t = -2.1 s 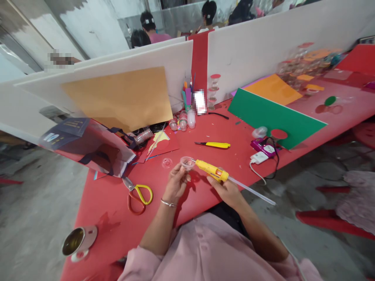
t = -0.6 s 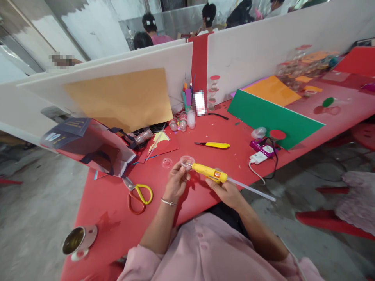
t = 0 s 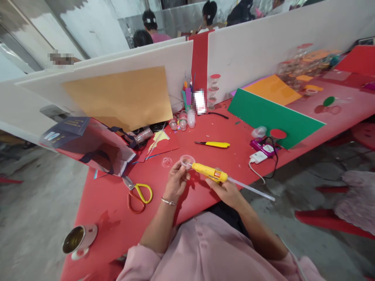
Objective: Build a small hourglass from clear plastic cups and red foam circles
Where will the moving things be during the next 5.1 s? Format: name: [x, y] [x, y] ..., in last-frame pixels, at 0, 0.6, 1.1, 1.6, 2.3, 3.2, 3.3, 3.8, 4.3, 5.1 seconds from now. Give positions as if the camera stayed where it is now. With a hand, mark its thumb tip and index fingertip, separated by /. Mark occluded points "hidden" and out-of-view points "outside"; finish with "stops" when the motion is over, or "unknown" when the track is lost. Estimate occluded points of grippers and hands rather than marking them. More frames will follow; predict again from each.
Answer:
right hand: [207, 178]/[205, 178] [208, 178]/[206, 178] [208, 176]/[206, 176] [209, 178]/[206, 179] [207, 178]/[205, 178] [210, 177]/[210, 181] [210, 177]/[210, 182] [210, 177]/[212, 184] [212, 177]/[211, 180] [209, 178]/[206, 175]

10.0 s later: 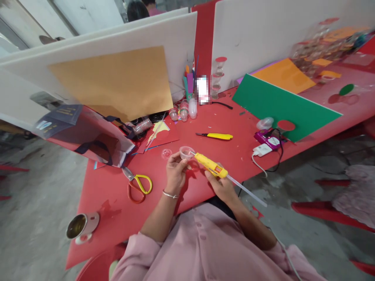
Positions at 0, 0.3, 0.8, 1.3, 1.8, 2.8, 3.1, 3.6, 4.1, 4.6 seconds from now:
left hand: [188, 160]/[181, 155] [190, 160]/[182, 154] [190, 160]/[182, 154] [189, 160]/[183, 154] [186, 160]/[190, 157] [188, 159]/[182, 153] [188, 161]/[181, 153] [189, 164]/[192, 160] [189, 161]/[183, 154] [183, 158]/[187, 155]

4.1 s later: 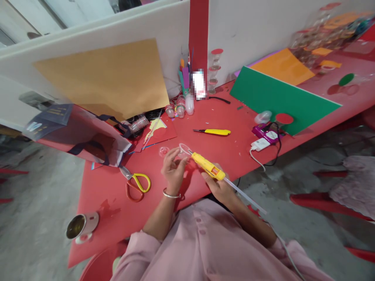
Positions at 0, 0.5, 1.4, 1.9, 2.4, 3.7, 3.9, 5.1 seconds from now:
yellow hot glue gun: [210, 168] [212, 166] [215, 166] [213, 167] [215, 164] [221, 155] [219, 151] [203, 145]
small clear plastic cup: [185, 151] [185, 155] [185, 164] [184, 165] [187, 164] [182, 153] [174, 151] [177, 156]
left hand: [186, 158]/[180, 151] [180, 155]/[184, 152] [182, 155]/[186, 166] [182, 154]/[185, 165] [183, 156]/[188, 163] [176, 154]/[177, 147] [171, 152]/[170, 146] [173, 155]/[175, 156]
right hand: [204, 172]/[204, 173] [205, 172]/[203, 169] [209, 172]/[208, 179] [209, 173]/[209, 181] [211, 171]/[210, 178] [204, 164]/[219, 170] [206, 161]/[217, 167] [199, 148]/[199, 150]

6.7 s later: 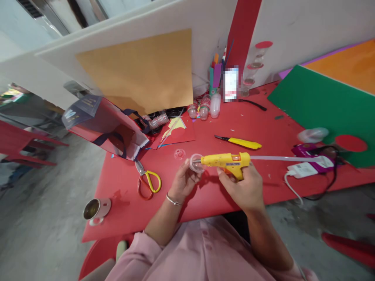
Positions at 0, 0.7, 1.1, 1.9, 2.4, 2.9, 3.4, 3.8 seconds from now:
left hand: [191, 158]/[197, 159] [191, 161]/[197, 159] [192, 162]/[197, 160] [192, 163]/[198, 162] [191, 162]/[197, 162] [186, 159]/[192, 162] [183, 156]/[190, 160] [183, 155]/[190, 158]
right hand: [221, 168]/[230, 175] [224, 170]/[229, 170] [227, 171]/[231, 170] [230, 171]/[235, 172] [232, 171]/[236, 171] [233, 171]/[236, 169] [233, 174]/[235, 172] [234, 177]/[235, 174]

